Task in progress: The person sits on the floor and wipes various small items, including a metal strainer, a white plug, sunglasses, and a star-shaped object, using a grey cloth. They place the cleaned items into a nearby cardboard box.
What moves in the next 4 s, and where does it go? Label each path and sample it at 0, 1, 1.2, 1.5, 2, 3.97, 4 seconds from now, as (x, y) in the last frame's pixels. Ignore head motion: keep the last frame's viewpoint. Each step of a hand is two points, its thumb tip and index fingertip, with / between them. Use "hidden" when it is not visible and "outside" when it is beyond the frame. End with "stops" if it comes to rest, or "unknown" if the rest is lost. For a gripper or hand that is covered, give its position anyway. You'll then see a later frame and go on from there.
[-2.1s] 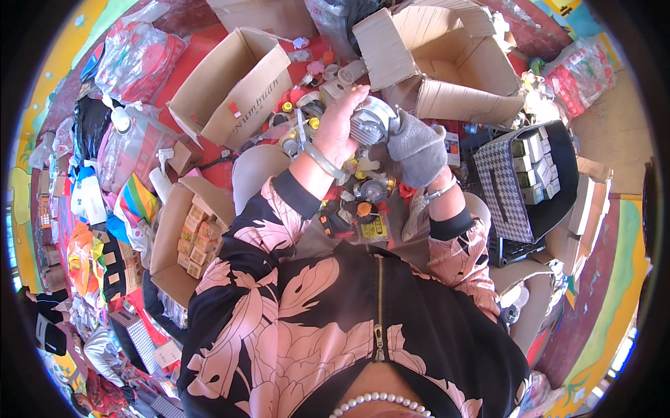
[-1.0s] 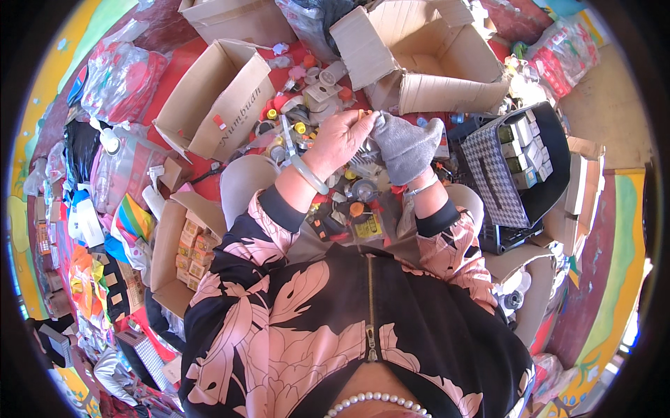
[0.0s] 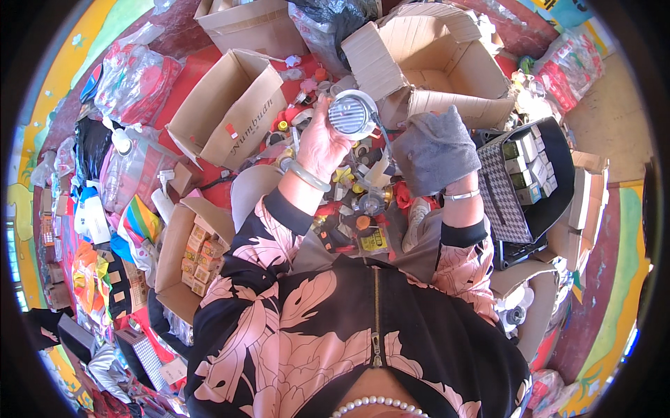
round metal downlight with wired white plug: (352, 114) (380, 122) (382, 126) (393, 134) (402, 175) (386, 151) (382, 142)
grey cloth: (435, 152) (408, 158) (427, 153) (430, 157) (439, 155) (428, 169) (427, 168)
left hand: (325, 96)/(350, 93) (352, 112)/(368, 105) (353, 116)/(371, 109) (373, 122)/(387, 115) (387, 151)/(391, 157) (380, 136)/(392, 125) (377, 130)/(390, 120)
right hand: (417, 146)/(416, 129) (375, 133)/(390, 117) (395, 141)/(400, 112) (410, 135)/(411, 122) (405, 142)/(415, 140) (397, 164)/(397, 141) (398, 162)/(396, 139)

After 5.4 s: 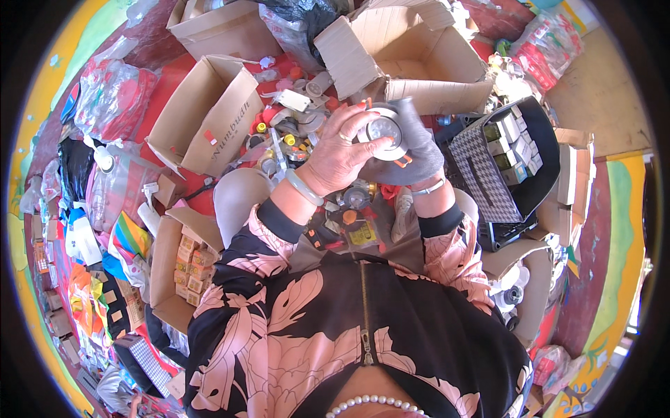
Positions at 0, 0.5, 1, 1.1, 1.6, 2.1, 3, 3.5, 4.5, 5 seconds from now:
round metal downlight with wired white plug: (383, 133) (383, 128) (317, 127) (281, 135) (328, 163) (341, 207) (236, 233) (213, 234) (239, 236) (279, 275)
grey cloth: (412, 148) (415, 144) (447, 134) (447, 134) (381, 178) (400, 215) (364, 231) (371, 230) (369, 203) (380, 198)
left hand: (370, 151)/(392, 139) (384, 139)/(384, 127) (305, 122)/(332, 106) (262, 120)/(299, 117) (301, 158)/(342, 166) (313, 208)/(369, 207) (233, 258)/(294, 214) (222, 259)/(269, 209) (237, 243)/(233, 222) (261, 283)/(256, 240)
right hand: (389, 138)/(370, 114) (410, 108)/(391, 105) (461, 111)/(439, 109) (443, 112)/(429, 104) (346, 171)/(342, 139) (371, 214)/(362, 179) (336, 229)/(326, 213) (335, 230)/(321, 193) (334, 185)/(329, 190) (340, 180)/(329, 184)

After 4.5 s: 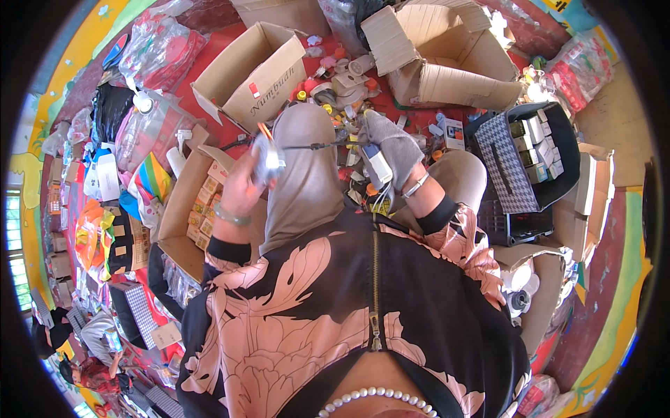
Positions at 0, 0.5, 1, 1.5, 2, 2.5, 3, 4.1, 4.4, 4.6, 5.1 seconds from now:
round metal downlight with wired white plug: (268, 159) (298, 203) (327, 203) (327, 203) (296, 203) (306, 209) (303, 211) (320, 205) (325, 203) (322, 204) (333, 186)
grey cloth: (395, 148) (406, 143) (406, 142) (399, 150) (421, 131) (389, 138) (413, 137) (388, 148) (408, 144) (391, 140) (408, 147)
left hand: (265, 165)/(265, 149) (280, 199)/(285, 157) (371, 156)/(380, 136) (365, 156)/(366, 134) (314, 108)/(327, 97) (337, 118)/(358, 119) (331, 125)/(315, 89) (354, 156)/(347, 129) (354, 147)/(343, 122) (338, 136)/(329, 110) (342, 132)/(339, 108)
right hand: (365, 126)/(360, 133) (371, 120)/(361, 125) (368, 124)/(359, 111) (364, 151)/(361, 114) (403, 122)/(398, 111) (361, 123)/(368, 109) (373, 125)/(380, 108) (355, 139)/(357, 126) (369, 127)/(382, 101) (356, 131)/(355, 105) (372, 137)/(386, 112)

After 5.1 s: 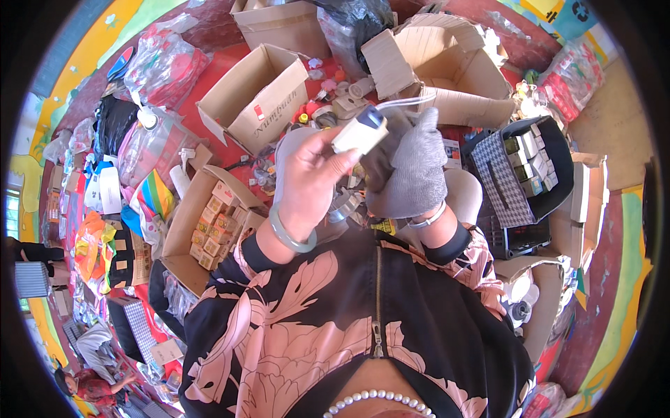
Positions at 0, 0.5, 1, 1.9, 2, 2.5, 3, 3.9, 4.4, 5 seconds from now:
round metal downlight with wired white plug: (342, 207) (358, 213) (362, 211) (372, 216) (378, 215) (410, 210) (480, 229) (573, 217) (610, 284) (599, 314)
grey cloth: (411, 169) (413, 173) (413, 165) (406, 175) (419, 173) (433, 144) (462, 162) (574, 208) (585, 242) (531, 214)
left hand: (351, 156)/(348, 134) (362, 163)/(371, 148) (372, 158)/(379, 154) (368, 154)/(380, 163) (374, 155)/(386, 167) (385, 142)/(403, 138) (437, 111)/(458, 104) (604, 209)/(600, 184) (579, 211)/(578, 212) (518, 219)/(519, 219)
right hand: (378, 161)/(391, 137) (383, 159)/(387, 136) (383, 150)/(396, 123) (385, 170)/(391, 157) (391, 167)/(395, 154) (402, 123)/(404, 122) (456, 185)/(447, 164) (536, 230)/(534, 214) (607, 298)/(611, 289) (600, 314)/(602, 315)

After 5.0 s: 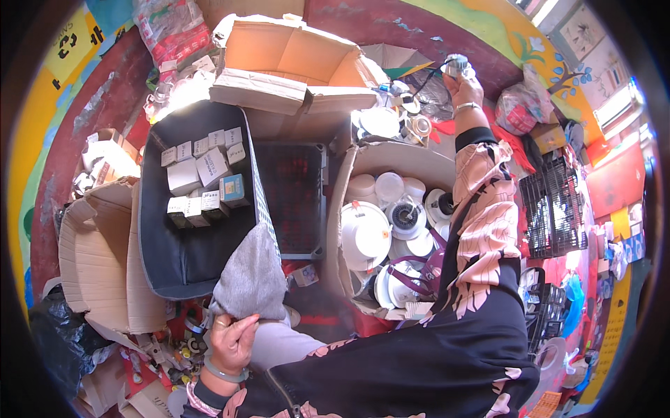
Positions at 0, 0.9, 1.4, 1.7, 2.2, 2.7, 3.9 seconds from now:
round metal downlight with wired white plug: (456, 69) (400, 99) (414, 120) (414, 120) hidden hidden hidden
grey cloth: (251, 278) (252, 273) (254, 272) (252, 273) (226, 307) (181, 356) (202, 372)
left hand: (255, 324)/(255, 319) (257, 318)/(260, 312) (259, 317)/(261, 310) (256, 319)/(259, 311) (232, 333)/(230, 330) outside unknown
right hand: (459, 70)/(460, 64) (401, 121)/(403, 108) (398, 135)/(389, 125) (396, 129)/(402, 131) (262, 240)/(231, 214) (170, 348)/(147, 333) (188, 367)/(171, 362)

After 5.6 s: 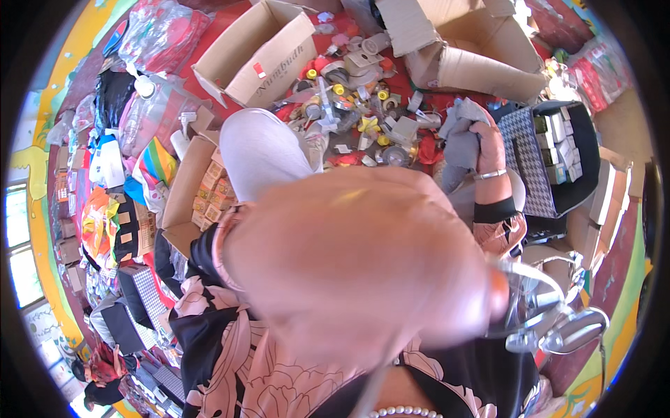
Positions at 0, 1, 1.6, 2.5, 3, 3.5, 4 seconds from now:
grey cloth: (461, 141) (450, 145) (438, 152) (457, 149) (464, 167) (493, 214) (513, 237)
metal-framed sunglasses: (544, 319) (381, 109) (395, 118) (392, 127) (397, 171) (415, 229) (458, 280)
left hand: (399, 273)/(442, 281) (335, 106)/(335, 87) (361, 113)/(364, 95) (356, 128)/(364, 112) (356, 183)/(367, 169) (342, 244)/(355, 230) (359, 309)/(372, 314)
right hand: (471, 127)/(464, 101) (462, 139)/(448, 109) (435, 127)/(426, 123) (430, 143)/(429, 127) (434, 178)/(436, 171) (471, 266)/(481, 245) (520, 283)/(524, 275)

